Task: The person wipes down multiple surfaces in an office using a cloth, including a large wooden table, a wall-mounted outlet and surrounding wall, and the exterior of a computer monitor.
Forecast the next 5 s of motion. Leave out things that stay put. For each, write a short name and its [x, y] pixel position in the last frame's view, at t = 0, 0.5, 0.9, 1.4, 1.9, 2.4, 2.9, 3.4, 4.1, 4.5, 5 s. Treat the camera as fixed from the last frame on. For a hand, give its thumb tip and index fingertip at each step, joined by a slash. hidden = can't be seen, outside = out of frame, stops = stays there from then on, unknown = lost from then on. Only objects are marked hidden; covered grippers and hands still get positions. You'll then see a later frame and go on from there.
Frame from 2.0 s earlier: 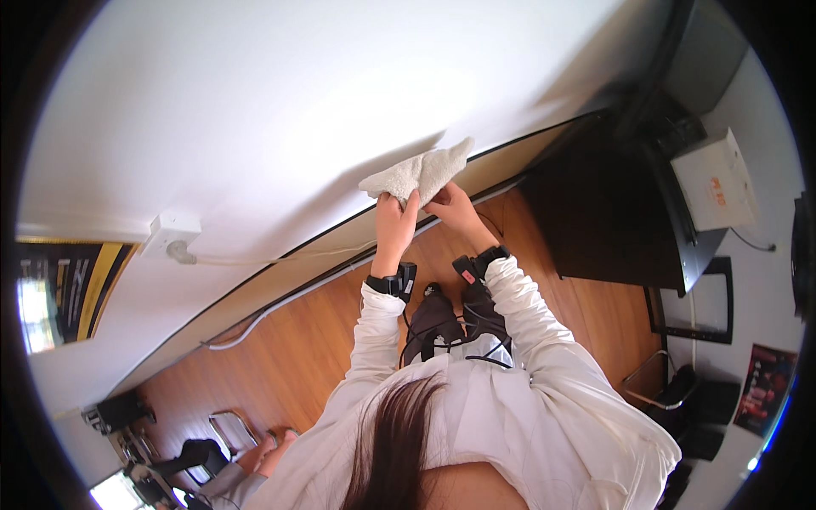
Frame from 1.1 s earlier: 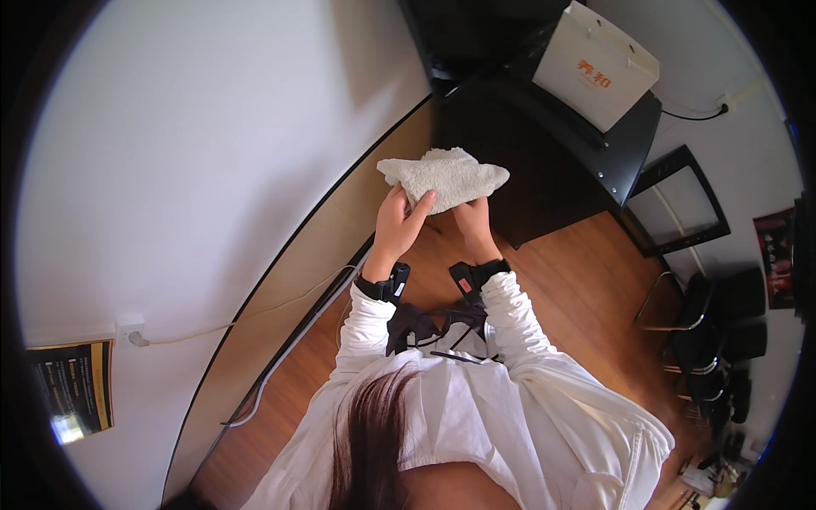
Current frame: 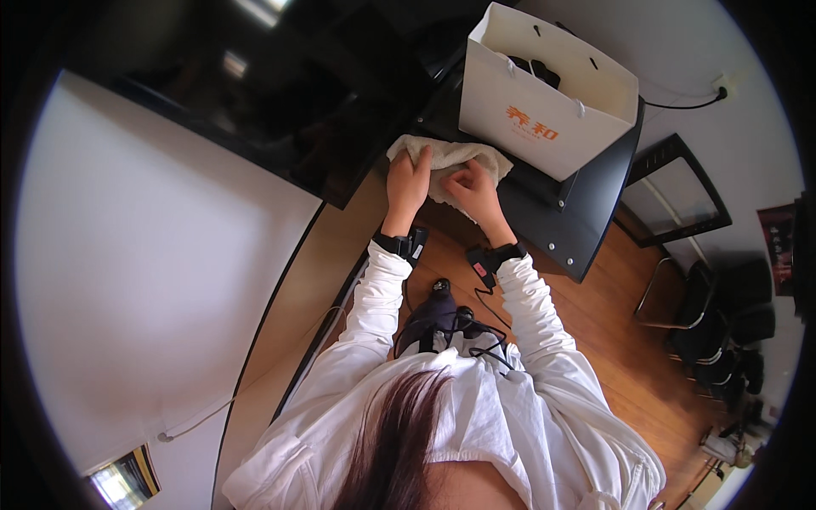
beige cleaning cloth: [447, 159] [449, 157] [487, 191] [537, 220] [539, 218] [542, 219] [565, 196] [569, 166] [588, 110] [595, 94] [589, 136]
left hand: [428, 148]/[420, 156] [437, 154]/[420, 148] [476, 185]/[461, 173] [526, 216]/[508, 203] [528, 213]/[511, 203] [531, 218]/[513, 210] [570, 214]/[557, 219] [582, 186]/[570, 187] [601, 135]/[592, 132] [606, 112]/[598, 108] [604, 162]/[598, 160]
right hand: [445, 182]/[457, 173] [439, 185]/[449, 168] [474, 233]/[487, 196] [545, 252]/[537, 217] [549, 238]/[542, 221] [544, 220]/[546, 242] [565, 193]/[569, 208] [569, 161]/[569, 168] [591, 106]/[591, 115] [597, 86]/[597, 93] [590, 129]/[592, 136]

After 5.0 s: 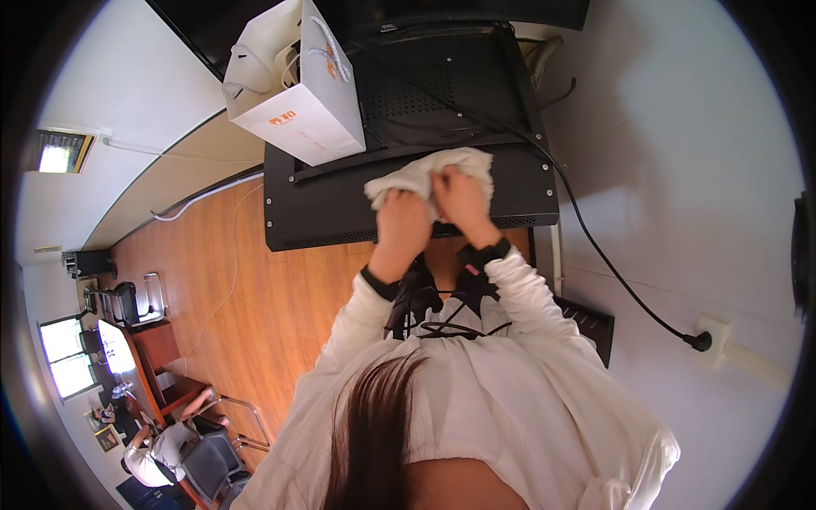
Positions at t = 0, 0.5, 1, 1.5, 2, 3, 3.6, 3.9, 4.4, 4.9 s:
beige cleaning cloth: [430, 178] [422, 175] [525, 176] [321, 202] [450, 175] [357, 190] [539, 181] [468, 173] [430, 178] [513, 180]
left hand: [417, 213]/[415, 207] [406, 208]/[405, 202] [505, 200]/[506, 188] [321, 229]/[318, 221] [448, 201]/[439, 202] [357, 216]/[348, 220] [518, 201]/[517, 191] [459, 210]/[451, 204] [423, 213]/[415, 205] [489, 205]/[487, 194]
right hand: [434, 172]/[442, 185] [424, 172]/[428, 188] [530, 174]/[527, 191] [324, 198]/[339, 207] [456, 173]/[460, 190] [361, 193]/[374, 197] [543, 181]/[547, 194] [473, 181]/[485, 180] [433, 197]/[450, 174] [498, 197]/[534, 184]

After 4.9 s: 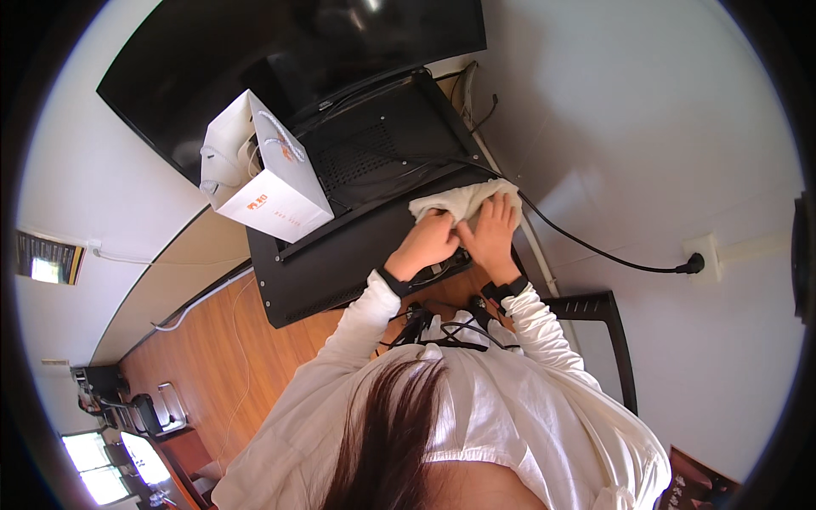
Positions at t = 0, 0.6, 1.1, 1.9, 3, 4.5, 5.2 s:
beige cleaning cloth: [465, 203] [454, 207] [470, 204] [450, 123] [382, 136] [427, 233] [421, 241]
left hand: [452, 232]/[447, 223] [406, 201]/[403, 184] [404, 195]/[402, 186] [397, 240]/[377, 212] [399, 243]/[379, 213] [409, 276]/[409, 233] [420, 276]/[421, 240]
right hand: [458, 222]/[486, 199] [455, 220]/[468, 197] [485, 223]/[485, 197] [457, 118]/[451, 104] [394, 133]/[383, 126] [409, 255]/[417, 220] [434, 264]/[425, 236]

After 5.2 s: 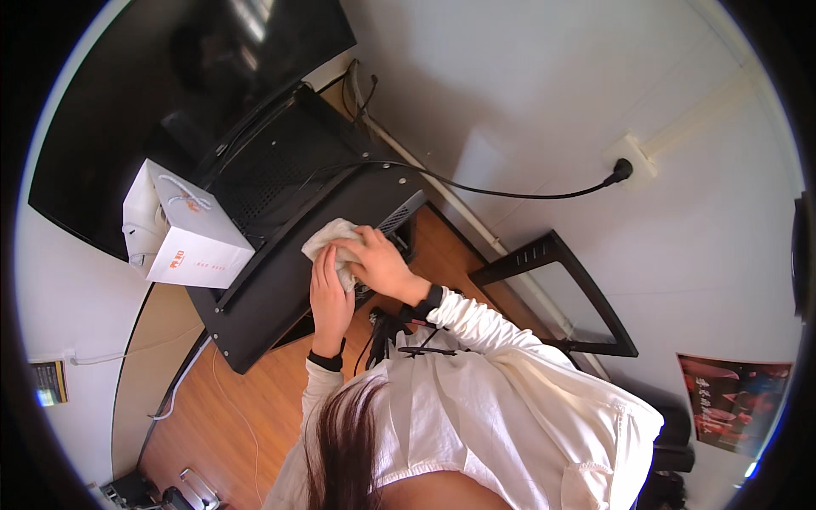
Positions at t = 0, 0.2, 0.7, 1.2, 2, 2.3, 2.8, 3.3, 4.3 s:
beige cleaning cloth: [335, 246] [408, 215] [534, 169] [596, 76] [641, 51] [655, 40] [594, 55] [672, 57] [554, 96]
left hand: [347, 280]/[333, 244] [409, 255]/[400, 215] [518, 175]/[498, 135] [563, 49]/[556, 24] [648, 84]/[636, 28] [663, 67]/[654, 11] [600, 79]/[580, 31] [679, 76]/[694, 44] [580, 119]/[534, 77]
right hand: [356, 263]/[337, 239] [429, 238]/[412, 211] [543, 203]/[547, 177] [593, 133]/[610, 95] [643, 123]/[665, 90] [648, 109]/[678, 78] [601, 124]/[621, 88] [678, 142]/[706, 121] [685, 186]/[689, 175]

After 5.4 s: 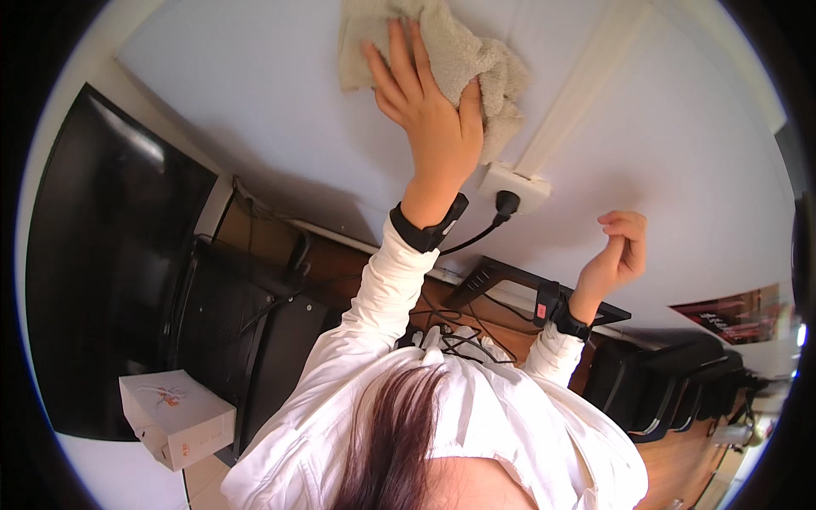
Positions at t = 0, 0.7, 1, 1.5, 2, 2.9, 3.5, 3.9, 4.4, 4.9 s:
beige cleaning cloth: [436, 68] [650, 169] [662, 159] [691, 254] [660, 254] [611, 211] [625, 233] [543, 254] [502, 240] [486, 244]
left hand: [485, 83]/[414, 27] [629, 218]/[658, 196] [585, 167]/[606, 121] [553, 151]/[540, 92] [481, 160]/[461, 109] [440, 189]/[436, 138] [441, 189]/[433, 137] [428, 191]/[434, 141] [420, 219]/[417, 188] [484, 275]/[484, 267]
right hand: [614, 223]/[607, 228] [642, 219]/[659, 190] [600, 144]/[657, 125] [685, 237]/[711, 251] [638, 243]/[669, 251] [585, 231]/[595, 203] [602, 245]/[620, 229] [529, 266]/[547, 250] [500, 257]/[491, 243] [479, 263]/[475, 249]

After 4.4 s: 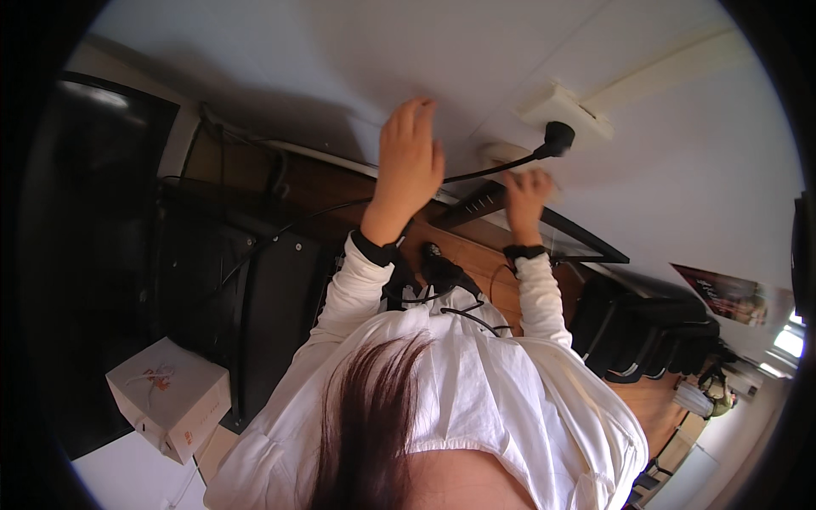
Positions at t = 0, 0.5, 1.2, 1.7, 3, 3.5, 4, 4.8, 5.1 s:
beige cleaning cloth: [516, 168] [500, 171] [562, 227] [513, 205] [609, 259] [586, 247] [613, 262] [542, 221] [583, 242]
left hand: [435, 141]/[437, 104] [499, 207]/[499, 198] [544, 241]/[560, 219] [492, 221]/[501, 192] [521, 241]/[531, 203] [520, 246]/[530, 205] [518, 248]/[529, 206] [513, 235]/[523, 202] [517, 241]/[524, 203]
right hand: [513, 187]/[505, 171] [489, 191]/[485, 175] [554, 239]/[552, 222] [504, 216]/[501, 199] [603, 272]/[612, 255] [582, 263]/[591, 242] [609, 274]/[616, 256] [544, 237]/[544, 213] [583, 256]/[586, 236]

